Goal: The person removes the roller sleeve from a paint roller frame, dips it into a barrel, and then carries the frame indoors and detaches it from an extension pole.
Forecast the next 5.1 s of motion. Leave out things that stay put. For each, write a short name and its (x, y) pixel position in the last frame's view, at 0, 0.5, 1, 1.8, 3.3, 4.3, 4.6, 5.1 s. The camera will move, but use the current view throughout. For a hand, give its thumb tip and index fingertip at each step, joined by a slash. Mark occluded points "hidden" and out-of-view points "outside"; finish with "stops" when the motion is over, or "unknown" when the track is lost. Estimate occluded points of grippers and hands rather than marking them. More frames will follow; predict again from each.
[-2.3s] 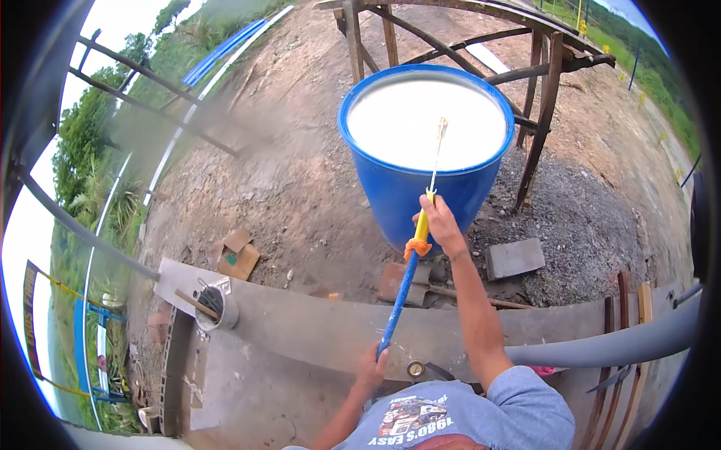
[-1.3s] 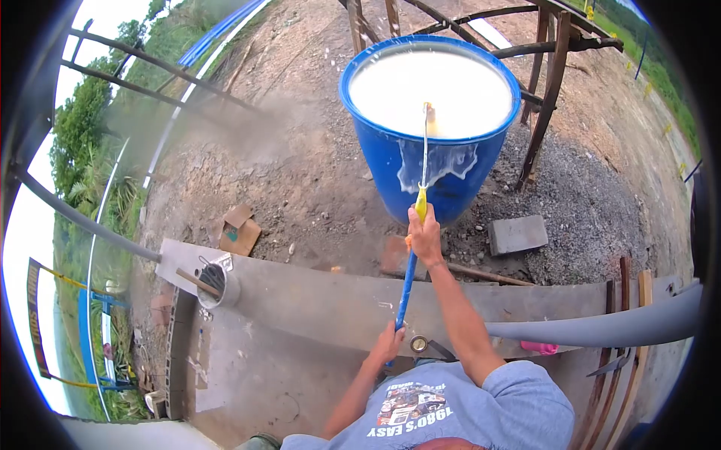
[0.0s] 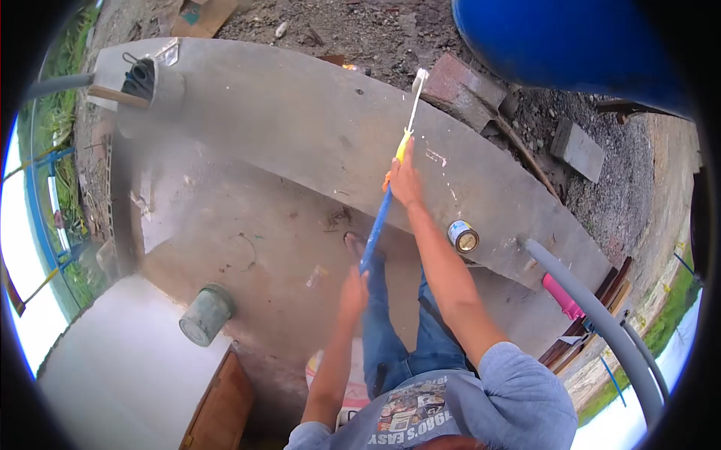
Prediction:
yellow-handled roller frame on blue extension pole: (394, 174) (390, 180) (384, 181) (254, 395) outside outside outside outside
small white roller sleeve: (420, 80) (411, 78) (424, 77) hidden (638, 53) hidden hidden hidden
left hand: (366, 272)/(360, 270) (366, 276)/(361, 278) (356, 287)/(354, 291) (226, 412)/(224, 364) outside outside outside outside
right hand: (397, 158)/(417, 136) (390, 163)/(410, 142) (432, 108)/(449, 90) unknown

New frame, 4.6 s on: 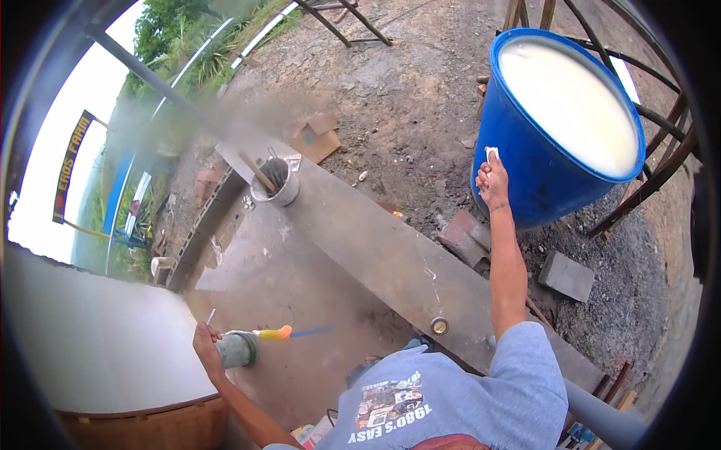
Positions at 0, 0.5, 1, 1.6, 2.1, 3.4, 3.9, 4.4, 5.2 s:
yellow-handled roller frame on blue extension pole: (279, 333) (277, 342) (287, 333) (297, 324) (298, 324) (309, 316) (314, 310) (289, 336) outside
small white roller sleeve: (491, 157) (497, 168) (504, 138) (547, 101) (564, 130) (586, 130) (603, 106) (575, 98) (355, 217)
left hand: (200, 323)/(211, 335) (203, 329)/(216, 338) (208, 321)/(221, 330) (214, 311)/(227, 322) (218, 307)/(230, 319) (225, 302)/(237, 315) (232, 297)/(243, 310) (228, 318)/(240, 327) outside
right hand: (494, 152)/(486, 150) (502, 158)/(491, 170) (503, 131)/(497, 133) (546, 106)/(546, 101) (561, 111)/(560, 119) (589, 120)/(590, 114) (599, 91)/(592, 95) (580, 85)/(571, 79) (311, 193)/(311, 182)

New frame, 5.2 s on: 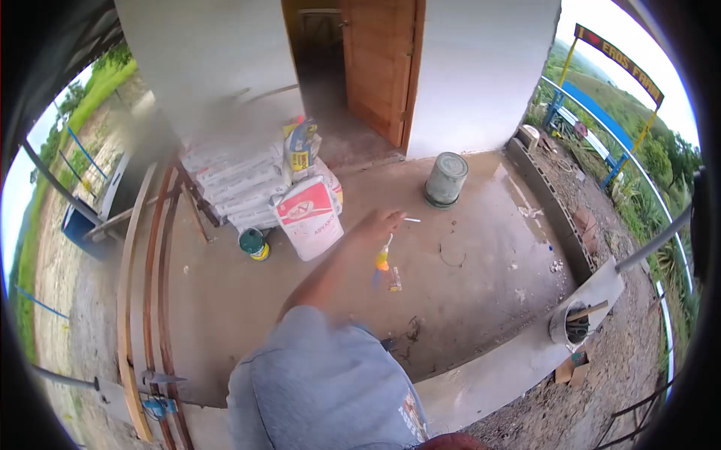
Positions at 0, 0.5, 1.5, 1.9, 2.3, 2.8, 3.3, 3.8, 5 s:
yellow-handled roller frame on blue extension pole: (382, 264) (307, 224) (229, 225) (261, 199) (273, 196) (268, 204) (266, 227) (254, 237) (185, 214)
small white roller sleeve: (539, 443) (557, 296) (481, 174) (466, 135) (468, 141) (471, 150) (437, 150) (401, 151) (217, 103)
left hand: (405, 214)/(396, 226) (314, 190)/(312, 202) (202, 210)/(210, 222) (210, 200)/(219, 210) (227, 188)/(234, 199) (222, 198)/(231, 210) (214, 222)/(223, 230) (199, 244)/(211, 252) (164, 225)/(171, 228)
right hand: (574, 426)/(576, 421) (561, 299)/(564, 293) (482, 171)/(473, 178) (462, 132)/(462, 130) (464, 134)/(461, 144) (466, 139)/(466, 149) (482, 125)/(490, 125) (397, 149)/(398, 152) (215, 96)/(217, 98)

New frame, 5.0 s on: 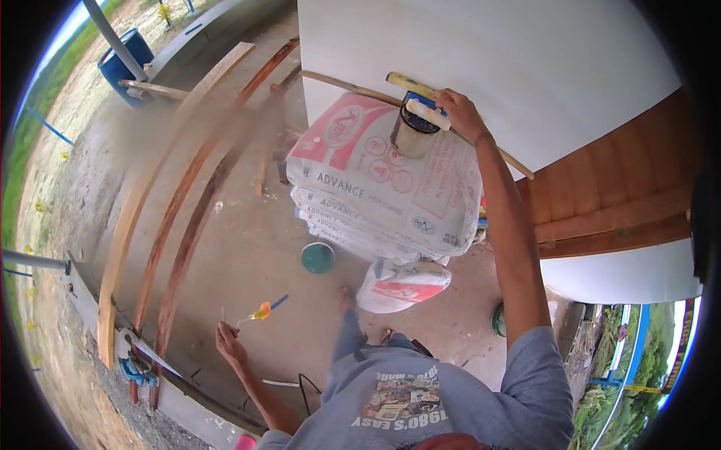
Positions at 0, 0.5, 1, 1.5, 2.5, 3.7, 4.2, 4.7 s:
yellow-handled roller frame on blue extension pole: (263, 312) (305, 322) (499, 395) (524, 413) (570, 376) (616, 270) (590, 245) (587, 179)
left hand: (220, 323)/(233, 332) (279, 313)/(288, 327) (469, 385)/(461, 389) (542, 361)/(532, 357) (579, 305)/(571, 304) (618, 205)/(612, 212) (608, 187)/(601, 192) (583, 130)/(582, 133)
right hand: (438, 100)/(436, 100) (428, 266)/(424, 260) (458, 372)/(471, 358) (512, 421)/(517, 417) (564, 396)/(567, 394) (609, 288)/(612, 286) (593, 266)/(592, 265) (591, 201)/(591, 200)

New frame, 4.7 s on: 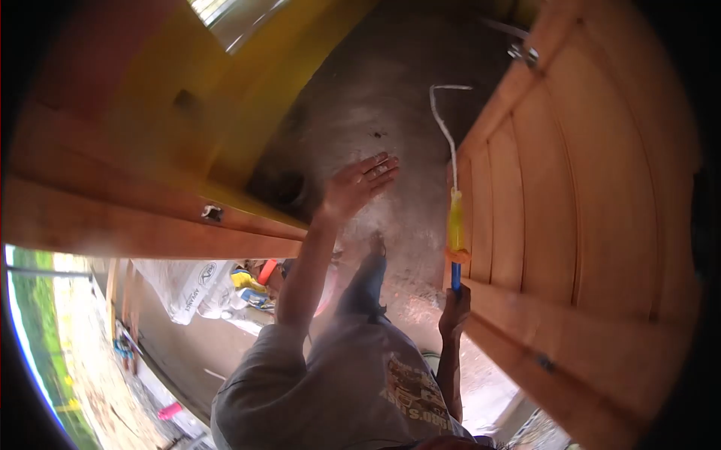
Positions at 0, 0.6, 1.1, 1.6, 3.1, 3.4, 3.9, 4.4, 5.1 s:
yellow-handled roller frame on blue extension pole: (456, 242) (434, 59) outside outside outside outside outside outside outside
left hand: (354, 156)/(385, 155) (321, 116)/(322, 119) (343, 223)/(342, 228) (337, 107)/(338, 112) outside outside outside outside outside
right hand: (451, 291)/(456, 287) (445, 98)/(447, 97) (467, 0)/(473, 6) outside outside outside outside outside outside

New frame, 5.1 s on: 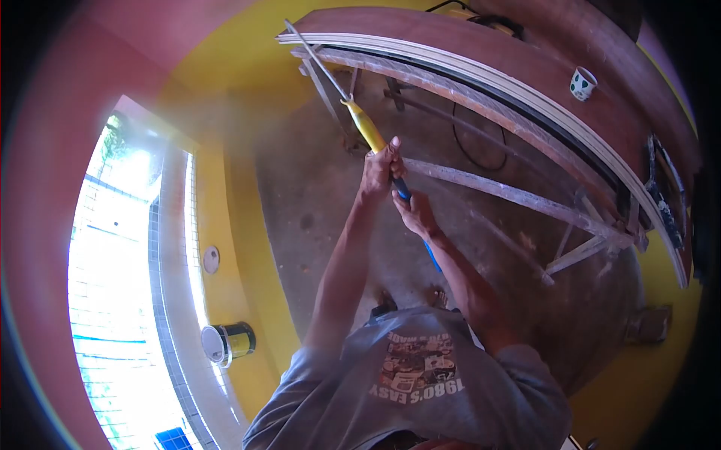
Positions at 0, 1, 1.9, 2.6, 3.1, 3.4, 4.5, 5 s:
yellow-handled roller frame on blue extension pole: (379, 146) (391, 142) (388, 149) (419, 170) (410, 184) (426, 173) (451, 164) (441, 159)
left hand: (394, 139)/(394, 156) (411, 138)/(409, 149) (407, 145)/(403, 157) (437, 169)/(432, 179) (413, 163)/(410, 174) (440, 154)/(434, 167) (469, 160)/(468, 175) (410, 240)/(404, 227)
right hand: (391, 199)/(396, 197) (396, 189)/(401, 186) (398, 195)/(404, 194) (441, 223)/(448, 224) (493, 269)/(503, 263) (496, 273)/(507, 267) stops

